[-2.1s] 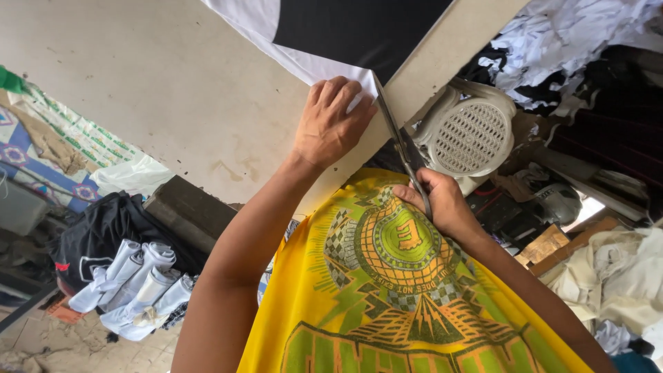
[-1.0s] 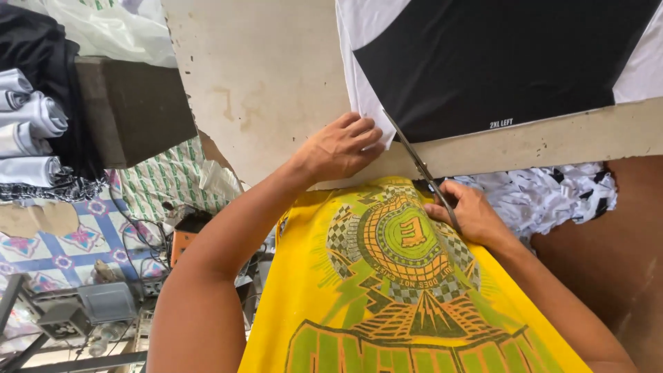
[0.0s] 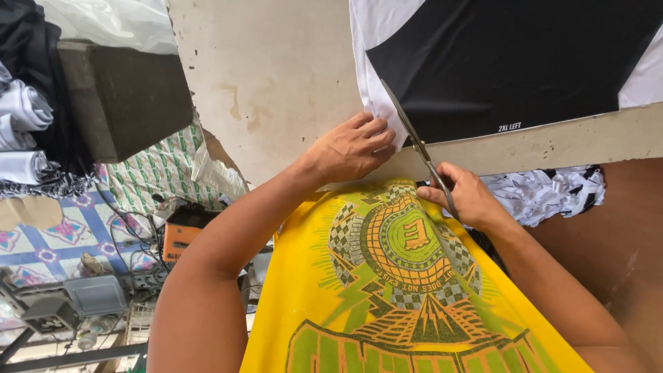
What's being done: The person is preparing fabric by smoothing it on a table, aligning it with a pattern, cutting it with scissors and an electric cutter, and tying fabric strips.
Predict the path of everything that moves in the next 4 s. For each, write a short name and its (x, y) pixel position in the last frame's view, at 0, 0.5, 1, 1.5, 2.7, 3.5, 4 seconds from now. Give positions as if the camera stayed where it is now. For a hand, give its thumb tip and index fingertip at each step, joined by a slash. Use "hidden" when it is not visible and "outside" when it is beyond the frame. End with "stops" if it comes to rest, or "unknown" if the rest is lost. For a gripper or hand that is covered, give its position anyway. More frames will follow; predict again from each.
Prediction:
large metal tailor's scissors: (423, 150) (421, 154) (413, 142) (409, 136) (570, 181) (555, 51) (543, 53)
black sleeve panel with white reverse side: (508, 62) (508, 62) (508, 62) (508, 62) (351, 87) (328, 90) (328, 90)
white fabric offcut: (378, 23) (378, 23) (378, 23) (378, 23) (243, 22) outside outside
left hand: (387, 152)/(391, 150) (385, 154)/(388, 154) (384, 165)/(388, 162) (387, 168)/(389, 166) (385, 173)/(390, 160) (463, 152)/(459, 133) (464, 152)/(460, 133)
right hand: (416, 197)/(433, 193) (414, 195)/(432, 192) (410, 187)/(424, 183) (405, 179)/(421, 179) (558, 213)/(570, 216) (569, 85)/(601, 58) (555, 88)/(602, 57)

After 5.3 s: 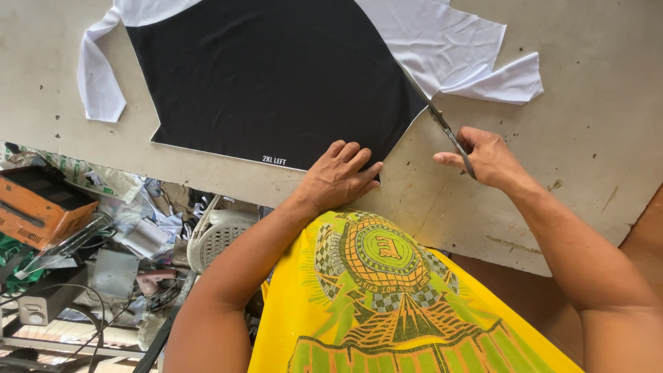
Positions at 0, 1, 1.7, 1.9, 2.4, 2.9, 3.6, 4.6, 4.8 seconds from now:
large metal tailor's scissors: (440, 119) (421, 82) (408, 69) (411, 70) (407, 53) (406, 45) (384, 16) outside outside
left hand: (381, 183)/(378, 167) (381, 184)/(379, 166) (379, 184)/(379, 167) (380, 184)/(380, 166) (315, 147)/(293, 120) (231, 142)/(181, 128) (232, 141)/(183, 127) stops
right hand: (437, 157)/(459, 156) (421, 121)/(445, 115) (407, 116)/(438, 106) (408, 113)/(439, 106) (409, 98)/(446, 89) (412, 89)/(451, 72) (398, 60)/(435, 35) (403, 29)/outside (403, 16)/outside

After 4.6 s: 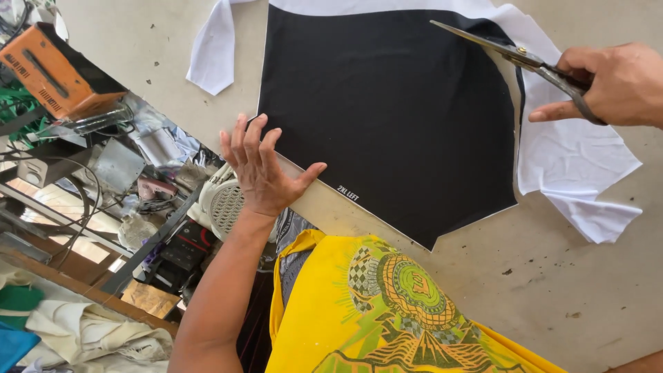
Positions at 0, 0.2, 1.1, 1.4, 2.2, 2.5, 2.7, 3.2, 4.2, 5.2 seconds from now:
large metal tailor's scissors: (525, 60) (525, 49) (505, 32) (509, 29) (484, 15) (482, 10) (469, 9) (462, 3) (424, 14) (350, 27)
right hand: (536, 119)/(578, 90) (545, 109)/(589, 76) (533, 89)/(571, 48) (539, 84)/(572, 46) (523, 71)/(560, 25) (526, 65)/(558, 20) (512, 62)/(552, 12) (511, 56)/(547, 6) (466, 62)/(506, 13) (391, 77)/(434, 34)

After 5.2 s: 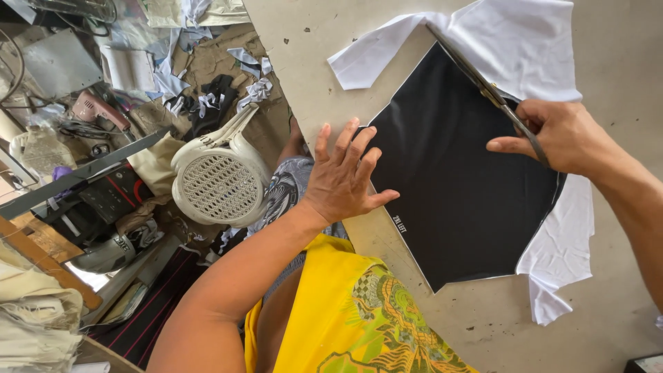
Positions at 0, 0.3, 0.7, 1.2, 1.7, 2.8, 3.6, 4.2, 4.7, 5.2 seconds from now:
large metal tailor's scissors: (494, 95) (494, 105) (488, 312) (464, 325) (486, 344) stops
black sleeve panel with white reverse side: (464, 171) (464, 171) (464, 171) (464, 171) (464, 171) (455, 204) (523, 218) (491, 181) outside (485, 222)
white fabric offcut: (539, 78) (555, 69) (563, 331) hidden hidden hidden hidden hidden hidden hidden
left hand: (394, 188)/(378, 148) (396, 192)/(379, 143) (391, 188)/(393, 125) (390, 77)/(405, 24) (350, 25)/outside (426, 194)/(484, 202) (400, 200)/(444, 219) (480, 133)/(476, 129) outside (554, 135)/(543, 137)
right hand: (490, 146)/(544, 134) (491, 135)/(495, 151) (489, 300)/(467, 297) (434, 312)/(428, 325) (461, 254)/(469, 270) (450, 258)/(452, 248) (396, 272)/(408, 268) (480, 236)/(481, 234) (650, 369)/(649, 349) (547, 286)/(543, 272)

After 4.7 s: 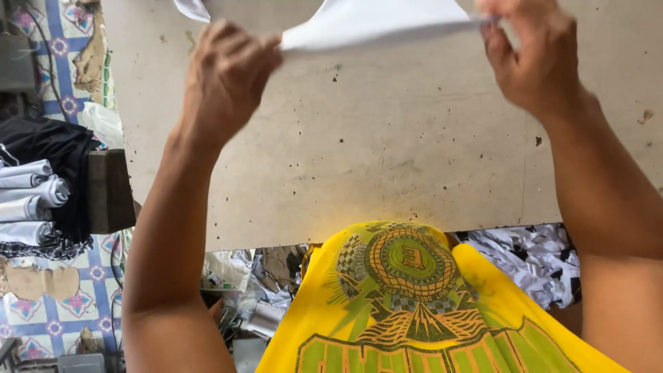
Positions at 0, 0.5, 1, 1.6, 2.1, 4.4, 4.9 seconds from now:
black sleeve panel with white reverse side: (383, 23) (365, 134) (368, 124) (362, 128) (377, 122) (362, 141) (362, 141)
left hand: (277, 49)/(268, 69) (289, 96)/(294, 99) (310, 140)/(310, 140) (318, 112)/(316, 113) (339, 128)/(339, 118) (266, 170)/(261, 159) (288, 176)/(285, 169)
right hand: (481, 39)/(475, 30) (437, 87)/(430, 86) (437, 120)/(429, 116) (420, 98)/(418, 97) (417, 119)/(418, 100) unknown

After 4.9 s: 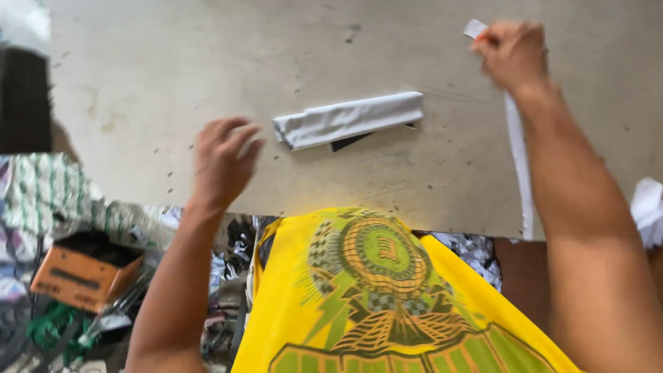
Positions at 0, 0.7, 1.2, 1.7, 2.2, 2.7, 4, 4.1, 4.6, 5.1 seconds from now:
long white fabric strip: (517, 140) (489, 102) (489, 102) (489, 102) (489, 102) (489, 102) (588, 134) (593, 121) (561, 107) (486, 70)
orange tailor's chalk: (482, 38) (404, 85) (343, 122) (360, 116) (359, 106) (357, 123) (430, 142) stops
left hand: (260, 139)/(258, 130) (331, 139)/(336, 105) (333, 139)/(335, 105) (343, 139)/(349, 101) (351, 135)/(359, 105) (352, 137)/(360, 100) (518, 187)/(506, 165) (519, 172)/(513, 171) (481, 98)/(486, 102) (352, 134)/(346, 108)
right hand: (471, 48)/(475, 51) (328, 121)/(329, 117) (346, 120)/(349, 121) (356, 115)/(369, 124) (360, 109)/(369, 115) (365, 120)/(380, 125) (549, 118)/(549, 121) (565, 95)/(566, 97) (477, 127)/(473, 131) (444, 13)/(451, 13)

